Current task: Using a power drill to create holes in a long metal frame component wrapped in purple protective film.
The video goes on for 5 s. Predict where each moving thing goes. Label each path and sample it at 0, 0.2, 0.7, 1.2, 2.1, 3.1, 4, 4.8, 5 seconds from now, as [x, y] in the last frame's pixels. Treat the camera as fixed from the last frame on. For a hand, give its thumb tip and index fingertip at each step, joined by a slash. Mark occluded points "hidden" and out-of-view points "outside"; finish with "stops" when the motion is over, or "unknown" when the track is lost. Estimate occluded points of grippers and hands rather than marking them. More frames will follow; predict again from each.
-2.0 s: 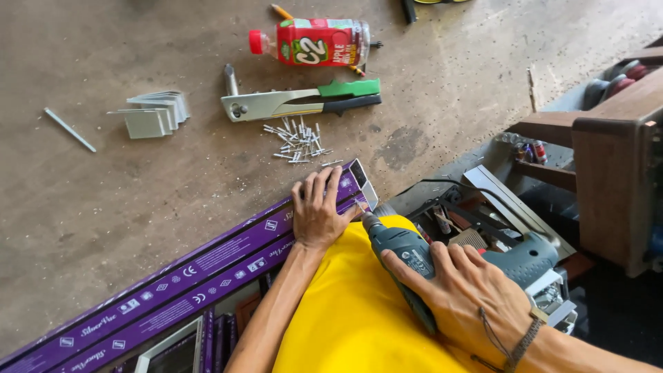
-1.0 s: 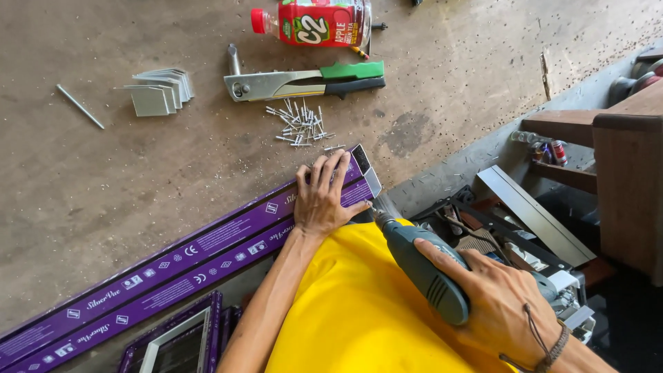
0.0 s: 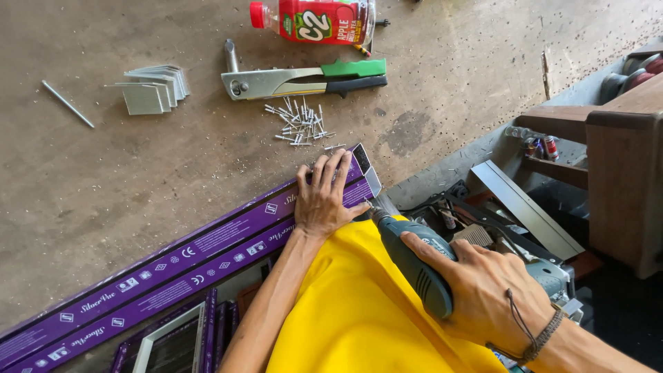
teal corded power drill: [420, 259] [417, 255] [429, 231] [424, 244] [420, 252] [422, 258] [430, 208] [416, 197] [415, 199]
left hand: [370, 207]/[348, 153] [371, 206]/[349, 153] [373, 203]/[349, 153] [373, 204]/[349, 153] [372, 204]/[349, 153] [373, 204]/[348, 152] [374, 175]/[343, 143] [367, 160]/[347, 147] [367, 161]/[346, 147]
right hand: [419, 301]/[404, 230] [423, 299]/[399, 225] [447, 267]/[409, 204] [442, 284]/[402, 222] [441, 281]/[395, 238] [439, 280]/[393, 248] [436, 246]/[431, 180] [428, 232]/[416, 171] [428, 233]/[414, 172]

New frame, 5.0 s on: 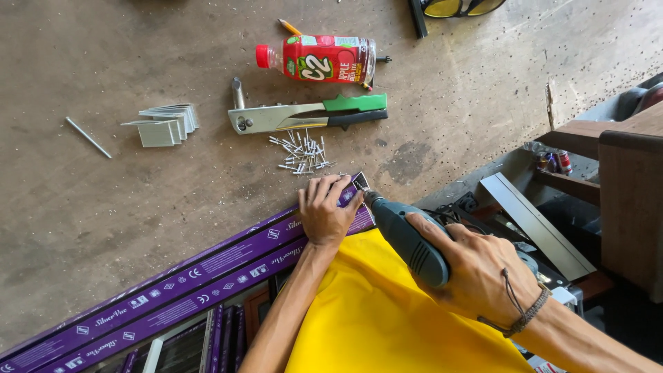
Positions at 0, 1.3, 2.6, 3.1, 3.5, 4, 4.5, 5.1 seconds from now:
teal corded power drill: [409, 238] [405, 236] [421, 248] [415, 249] stops
left hand: [367, 192]/[347, 177] [347, 195]/[348, 177] [377, 203]/[353, 173] stops
right hand: [421, 272]/[410, 212] [419, 273]/[392, 208] [439, 288]/[419, 219] [432, 289]/[414, 222] [431, 291]/[414, 221] [423, 295]/[408, 223] [430, 290]/[404, 219] [442, 280]/[397, 226]

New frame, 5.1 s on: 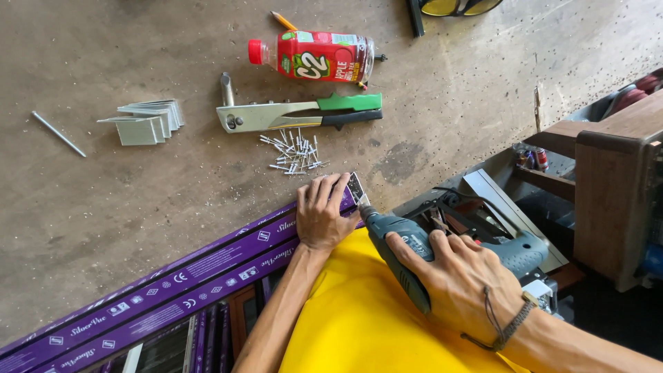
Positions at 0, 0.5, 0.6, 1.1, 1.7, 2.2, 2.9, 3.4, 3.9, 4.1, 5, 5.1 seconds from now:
teal corded power drill: [407, 254] [450, 268] [452, 274] [420, 269] [415, 267] [412, 267] [407, 264] [407, 265] [411, 267] [413, 263] [434, 284] [430, 285]
left hand: [368, 207]/[345, 175] [370, 206]/[347, 177] [372, 212]/[347, 176] [371, 212]/[348, 178] [365, 210]/[347, 178] [365, 211]/[347, 177] [372, 215]/[347, 176] [369, 213]/[348, 176] [373, 215]/[347, 176] [376, 218]/[348, 176] [380, 229]/[346, 178] [379, 228]/[346, 179]
right hand: [434, 284]/[391, 231] [457, 317]/[437, 239] [464, 317]/[449, 241] [430, 308]/[418, 245] [425, 308]/[412, 243] [429, 310]/[408, 245] [420, 299]/[400, 239] [424, 306]/[398, 241] [429, 298]/[394, 249] [425, 291]/[394, 248] [445, 317]/[433, 257] [441, 318]/[429, 258]

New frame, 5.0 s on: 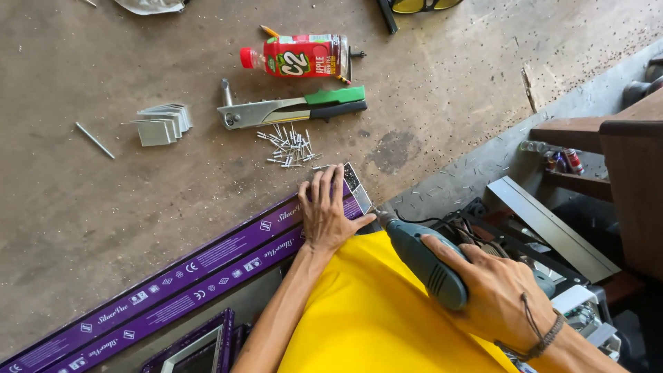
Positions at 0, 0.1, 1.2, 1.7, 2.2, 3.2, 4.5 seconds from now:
teal corded power drill: [428, 259] [424, 260] [412, 259] [409, 259] [401, 255] [403, 260] [399, 250]
right hand: [441, 292]/[424, 232] [438, 294]/[420, 233] [430, 298]/[410, 235] [429, 298]/[407, 234] [414, 297]/[393, 230] [412, 298]/[400, 236] [421, 294]/[390, 225]

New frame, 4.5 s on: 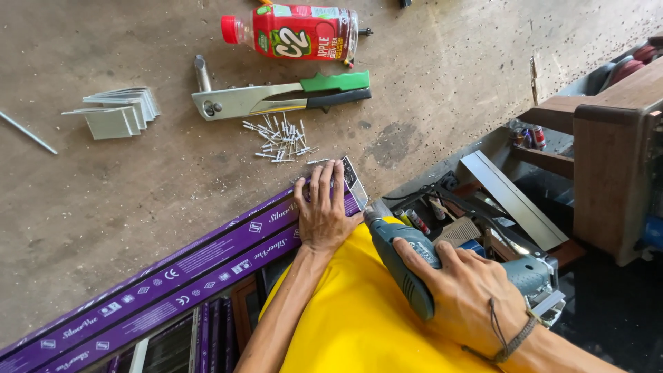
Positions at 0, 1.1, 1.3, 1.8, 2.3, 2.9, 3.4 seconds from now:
teal corded power drill: [408, 260] [604, 232] [595, 170] [541, 36] [529, 51] stops
long purple-wrapped metal profile: [164, 279] [164, 279] [164, 279] [164, 279] [164, 279] [164, 279] [135, 290]
long purple-wrapped metal profile: [174, 305] [174, 305] [174, 305] [174, 305] [174, 305] [174, 305] [153, 317]
left hand: [371, 209]/[339, 161] [373, 210]/[340, 163] [375, 211]/[342, 163] [319, 243]/[261, 210] [414, 235]/[411, 187] [446, 304]/[442, 247] [279, 263]/[258, 214]
right hand: [430, 303]/[399, 232] [557, 282]/[624, 201] [544, 214]/[604, 143] [487, 81]/[543, 14] [508, 183]/[562, 151] [463, 211]/[465, 196] [395, 196]/[400, 176]

